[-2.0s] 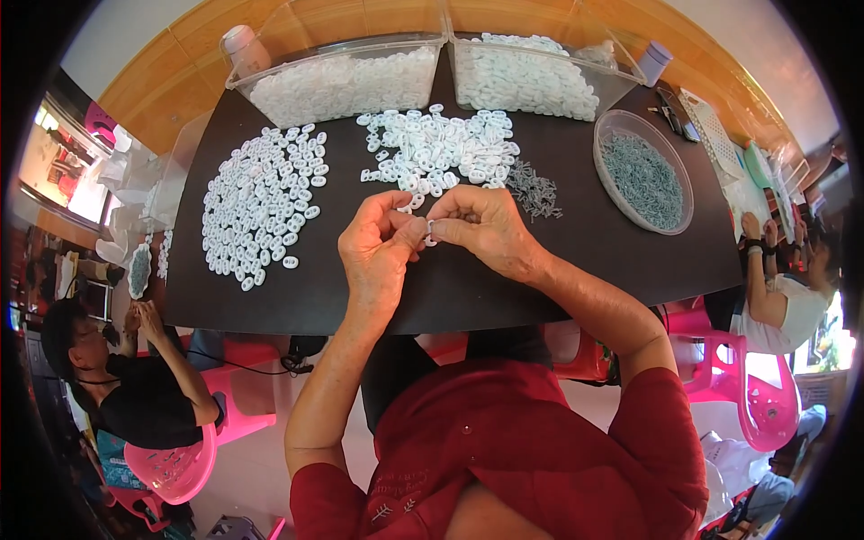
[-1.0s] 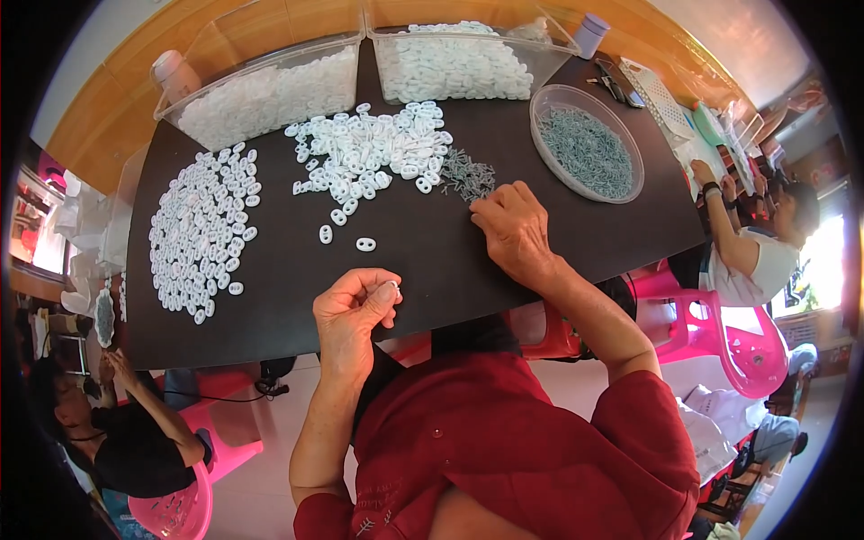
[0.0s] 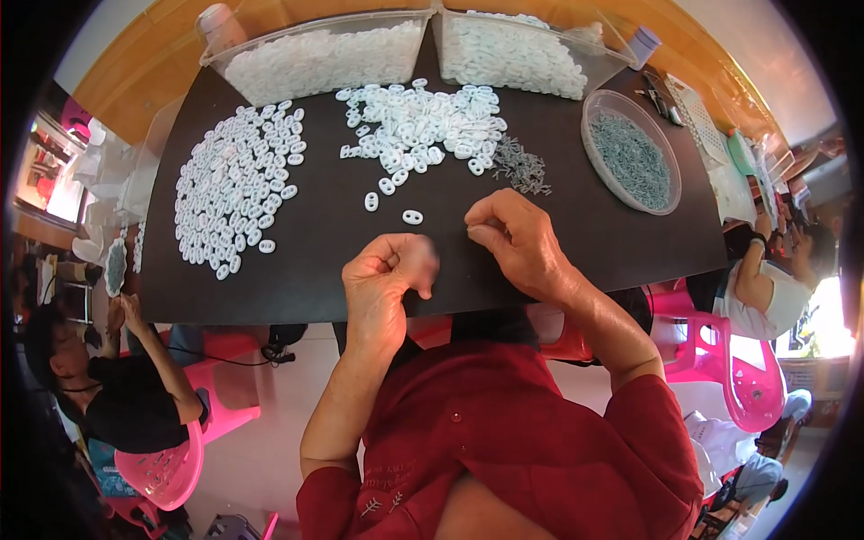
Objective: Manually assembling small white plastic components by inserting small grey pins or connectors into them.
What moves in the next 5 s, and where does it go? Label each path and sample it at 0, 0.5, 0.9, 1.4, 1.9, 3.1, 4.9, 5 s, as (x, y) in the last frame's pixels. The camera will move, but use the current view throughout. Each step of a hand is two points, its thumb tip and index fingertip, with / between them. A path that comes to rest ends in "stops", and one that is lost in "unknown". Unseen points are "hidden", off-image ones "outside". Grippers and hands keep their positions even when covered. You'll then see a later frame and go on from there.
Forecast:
small white plastic insert: (428, 259) (420, 256) (420, 260) (410, 259) (407, 262) (385, 249) (371, 245) (371, 245)
white oval two-hole shell: (412, 216) (412, 216) (412, 216) (412, 216) (412, 216) (411, 234) (410, 219) (410, 219)
small grey pin: (467, 227) (429, 255) (427, 259) (416, 260) hidden (388, 240) (376, 239) (377, 239)
left hand: (423, 245)/(426, 245) (417, 252)/(422, 249) (420, 258)/(421, 255) (407, 257)/(413, 255) (406, 261)/(405, 258) (378, 246)/(384, 242) (365, 241)/(370, 237) (365, 242)/(371, 237)
right hand: (479, 228)/(480, 222) (441, 253)/(439, 238) (438, 256)/(436, 242) (423, 261)/(420, 245) (418, 260)/(415, 248) (422, 231)/(418, 224) (435, 215)/(429, 198) (430, 217)/(426, 200)

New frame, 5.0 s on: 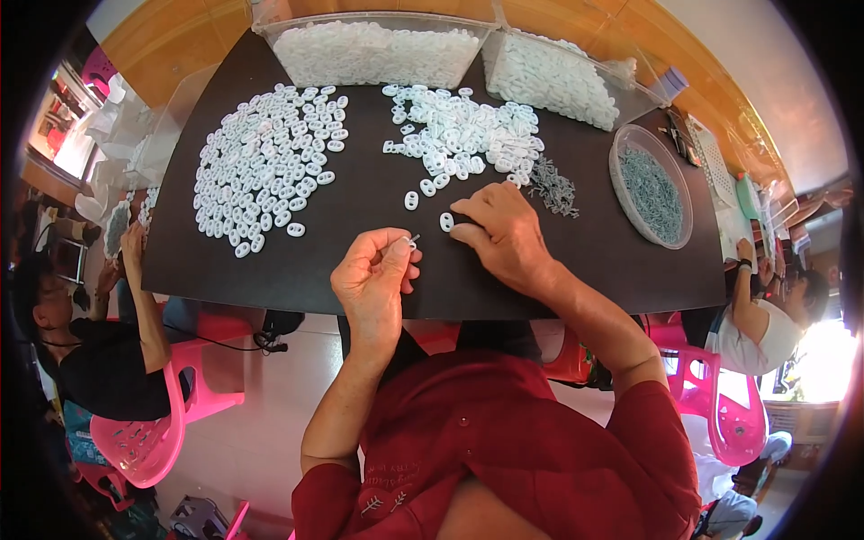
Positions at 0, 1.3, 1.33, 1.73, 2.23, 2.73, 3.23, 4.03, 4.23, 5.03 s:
small white plastic insert: (409, 243) (423, 250) (423, 250) (426, 249) (417, 246) (425, 251) (423, 252) (429, 255) stops
white oval two-hole shell: (447, 223) (444, 233) (444, 234) (436, 237) (434, 237) (433, 231) (430, 233) (431, 244) stops
left hand: (403, 239)/(409, 235) (416, 246)/(421, 243) (416, 246)/(421, 243) (418, 244)/(422, 242) (409, 241)/(414, 237) (419, 249)/(423, 240) (417, 250)/(419, 241) (424, 250)/(424, 228) (419, 244)/(421, 226) (417, 249)/(419, 231)
right hand: (466, 224)/(464, 206) (451, 231)/(439, 228) (451, 230)/(439, 227) (447, 231)/(437, 224) (447, 236)/(439, 226) (448, 228)/(442, 221) (443, 233)/(439, 223) (441, 251)/(438, 241) (439, 264)/(439, 242) (439, 260)/(438, 233)

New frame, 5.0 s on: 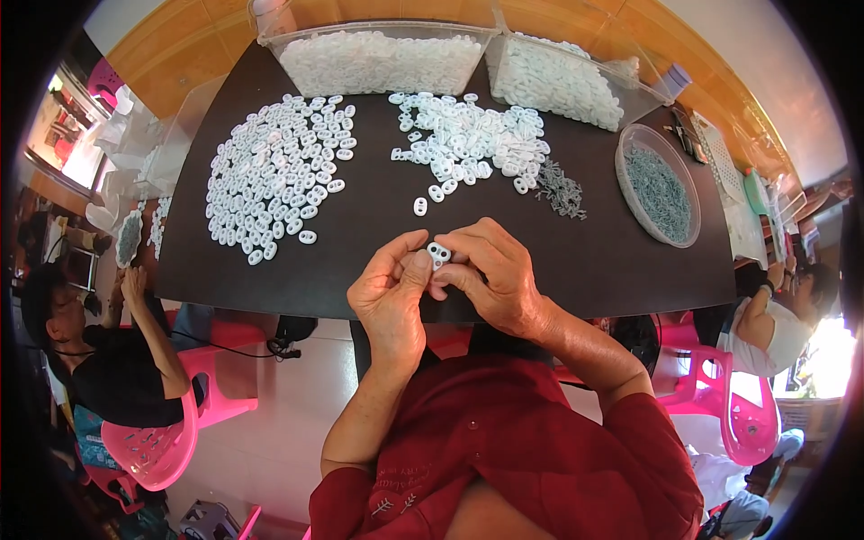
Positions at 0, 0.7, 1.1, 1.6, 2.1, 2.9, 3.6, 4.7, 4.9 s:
white oval two-hole shell: (439, 252) (441, 251) (439, 253) (439, 260) (435, 259) (441, 270) (442, 278) (437, 286) (435, 287)
left hand: (425, 254)/(427, 237) (427, 253)/(428, 235) (427, 259)/(429, 238) (426, 263)/(428, 246) (421, 261)/(426, 247) (423, 278)/(428, 253) (428, 281)/(433, 264) (424, 297)/(428, 274) (423, 293)/(429, 274)
right hand: (447, 264)/(445, 238) (450, 267)/(451, 239) (447, 270)/(450, 246) (445, 274)/(448, 256) (442, 273)/(445, 249) (441, 283)/(449, 260) (446, 278)/(451, 264) (436, 290)/(446, 269) (435, 288)/(443, 270)

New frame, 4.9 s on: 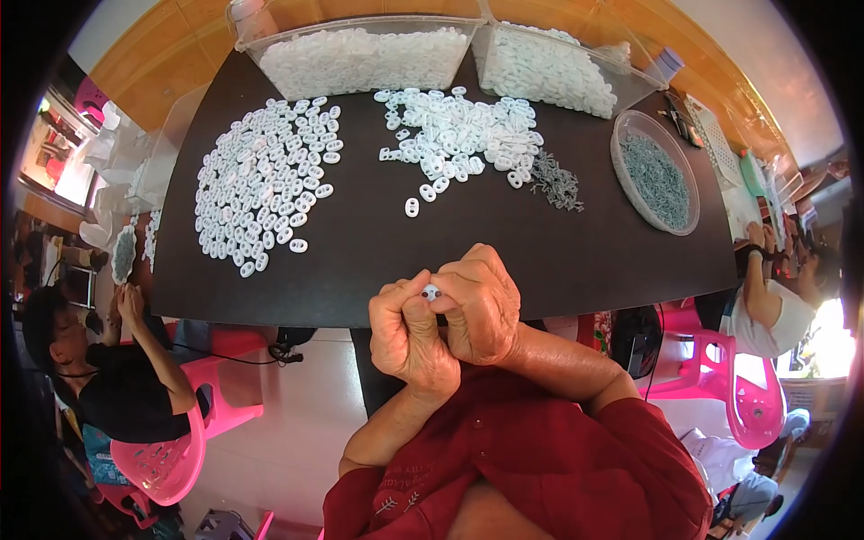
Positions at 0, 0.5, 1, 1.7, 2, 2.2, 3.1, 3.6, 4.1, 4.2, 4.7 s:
white oval two-hole shell: (431, 293) (477, 250) (584, 19) hidden hidden hidden hidden hidden hidden hidden hidden
white oval two-hole shell: (412, 207) (412, 207) hidden hidden hidden (347, 193) hidden hidden hidden hidden hidden
small white plastic insert: hidden hidden hidden hidden hidden hidden hidden hidden (441, 242) (444, 251) (460, 255)
left hand: (419, 300)/(424, 279) (425, 254)/(423, 232) (426, 206)/(430, 179) (402, 216)/(420, 202) (392, 206)/(393, 199) (405, 210)/(421, 184) (408, 192)/(403, 180) (407, 204)/(408, 188) (439, 240)/(438, 232) (443, 249)/(441, 241) (458, 255)/(458, 249)
right hand: (432, 293)/(439, 275) (484, 250)/(489, 241) (587, 23)/(591, 18) (556, 14)/(558, 13) (552, 37)/(551, 32) (550, 91)/(549, 80) (554, 176)/(553, 167) (550, 196)/(544, 191) (547, 193)/(544, 189) (559, 193)/(557, 189) (553, 207)/(555, 206)

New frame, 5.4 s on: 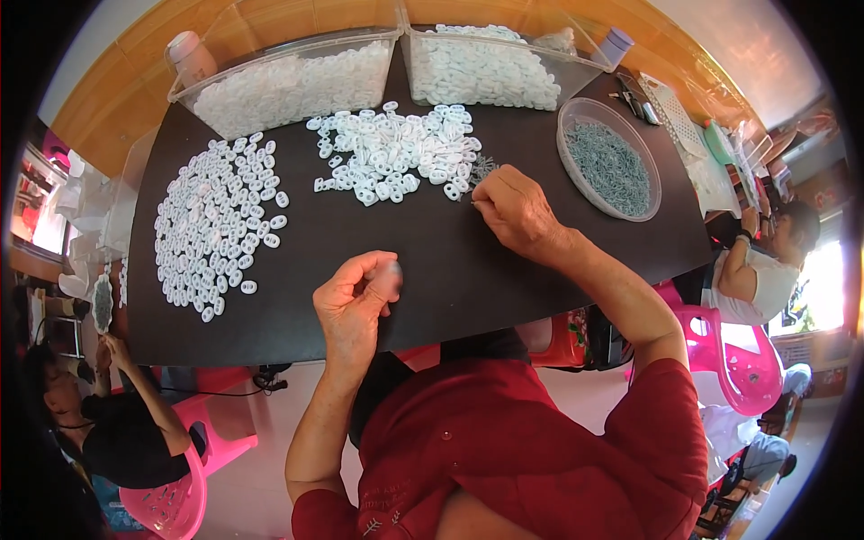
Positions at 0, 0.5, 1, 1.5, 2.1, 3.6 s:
small white plastic insert: (398, 268) (395, 261) (391, 259) (388, 234) (388, 264) (375, 277)
small grey pin: hidden (424, 245) (412, 242) (437, 224) (400, 264) hidden
left hand: (392, 271)/(390, 254) (392, 259)/(397, 251) (386, 254)/(393, 257) (386, 232)/(390, 231) (392, 265)/(392, 254) (380, 277)/(382, 274)
right hand: (483, 201)/(487, 199) (438, 244)/(430, 225) (425, 246)/(415, 233) (444, 227)/(438, 215) (414, 265)/(403, 247) (388, 273)/(385, 262)

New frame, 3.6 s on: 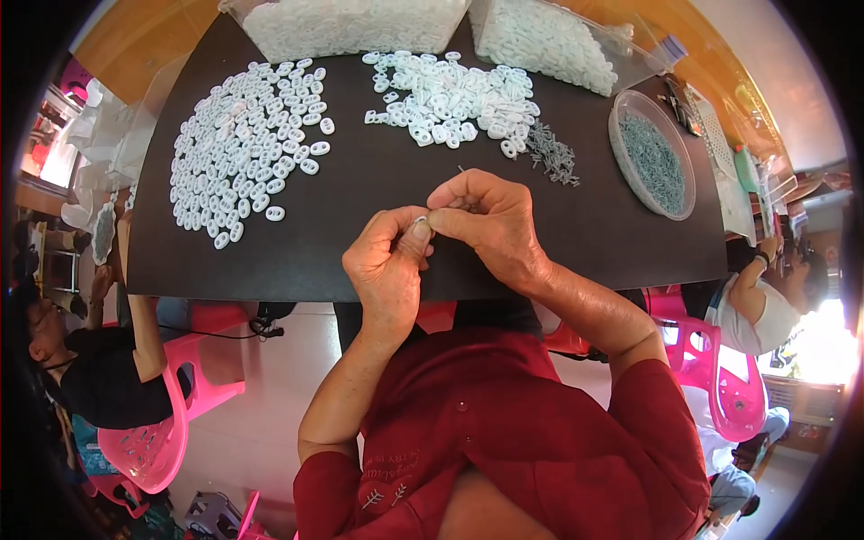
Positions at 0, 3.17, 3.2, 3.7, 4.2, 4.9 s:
white oval two-hole shell: hidden hidden hidden hidden (430, 131) (438, 189)
right hand: (437, 217)/(435, 205) (452, 144)/(463, 137) (452, 144)/(463, 138) (427, 164)/(429, 152) (439, 128)/(436, 125) (450, 191)/(436, 181)

